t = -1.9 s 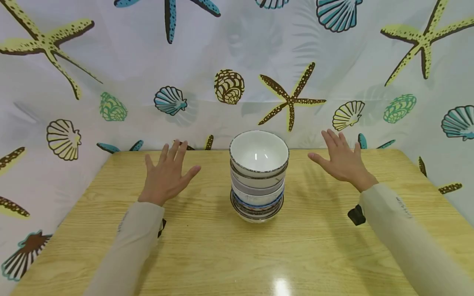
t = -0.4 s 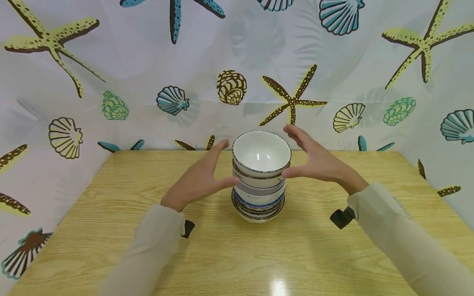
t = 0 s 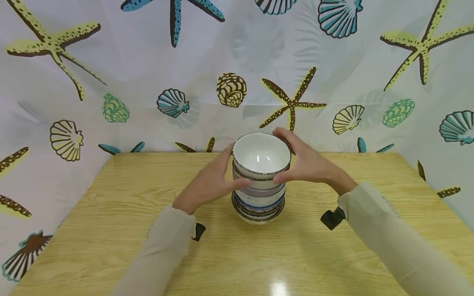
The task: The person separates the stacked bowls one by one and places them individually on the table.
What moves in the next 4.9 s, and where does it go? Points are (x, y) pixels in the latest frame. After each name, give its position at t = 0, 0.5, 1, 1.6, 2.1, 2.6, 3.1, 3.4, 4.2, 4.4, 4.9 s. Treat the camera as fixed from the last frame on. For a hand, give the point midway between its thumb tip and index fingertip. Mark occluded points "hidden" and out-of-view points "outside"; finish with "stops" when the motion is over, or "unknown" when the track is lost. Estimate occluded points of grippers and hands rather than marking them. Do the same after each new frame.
white bowl with speckled rim: (261, 156) (261, 156) (262, 155) (270, 147) (286, 140) (307, 140) (324, 152) (326, 164) (322, 192) (319, 196) (319, 199)
right hand: (257, 152) (252, 151) (251, 151) (259, 145) (275, 141) (292, 139) (307, 150) (310, 161) (306, 185) (304, 188) (303, 191)

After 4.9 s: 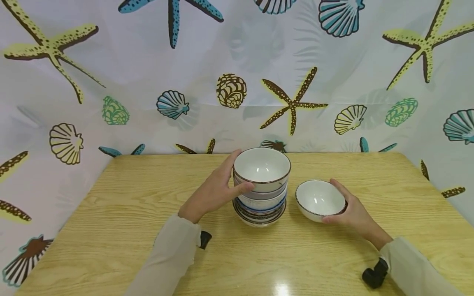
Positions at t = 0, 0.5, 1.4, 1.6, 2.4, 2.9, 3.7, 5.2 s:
right hand: (305, 192) (307, 196) (306, 198) (306, 198) (305, 184) (296, 170) (264, 156) (249, 163)

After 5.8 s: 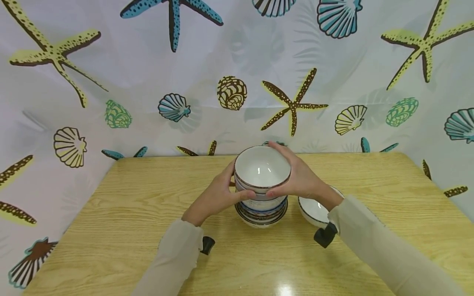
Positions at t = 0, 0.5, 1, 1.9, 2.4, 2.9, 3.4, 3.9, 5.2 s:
white bowl with brown rim: (262, 169) (263, 169) (263, 168) (278, 156) (289, 154) (314, 157) (338, 167) (362, 180) (378, 201)
right hand: (251, 164) (251, 164) (251, 163) (267, 153) (277, 151) (299, 153) (320, 162) (344, 173) (357, 190)

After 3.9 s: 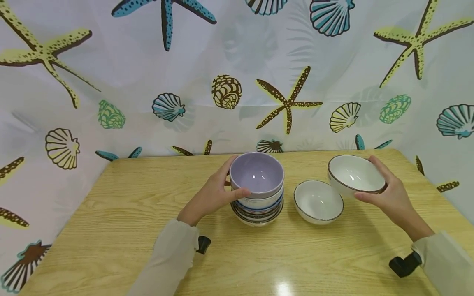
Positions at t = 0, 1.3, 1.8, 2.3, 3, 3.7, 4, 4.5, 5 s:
white bowl with brown rim: (356, 177) (372, 197) (373, 199) stops
right hand: (338, 170) (352, 187) (354, 188) (351, 191) (351, 195) (351, 195) (354, 190) (355, 183) (340, 175)

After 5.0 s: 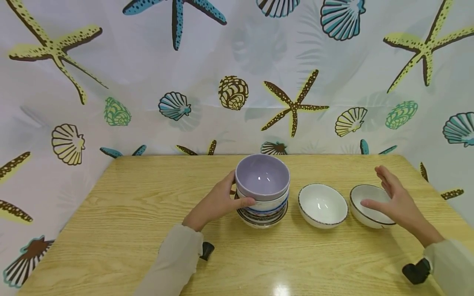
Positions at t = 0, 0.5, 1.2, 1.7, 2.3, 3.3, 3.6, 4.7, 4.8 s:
right hand: (345, 179) (320, 175) (286, 170) (265, 170) (255, 172) (251, 173) (251, 172) (253, 168) (254, 167)

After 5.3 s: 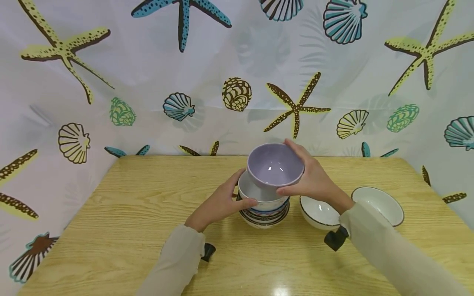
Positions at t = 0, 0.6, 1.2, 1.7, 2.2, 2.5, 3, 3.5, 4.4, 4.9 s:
purple bowl: (276, 167) (292, 162) (322, 158) (347, 160) (380, 169) (400, 176) (430, 191) (434, 205) (430, 211) (428, 211)
right hand: (265, 163) (280, 159) (307, 155) (331, 157) (361, 165) (379, 171) (409, 184) (411, 197) (406, 201) (406, 201)

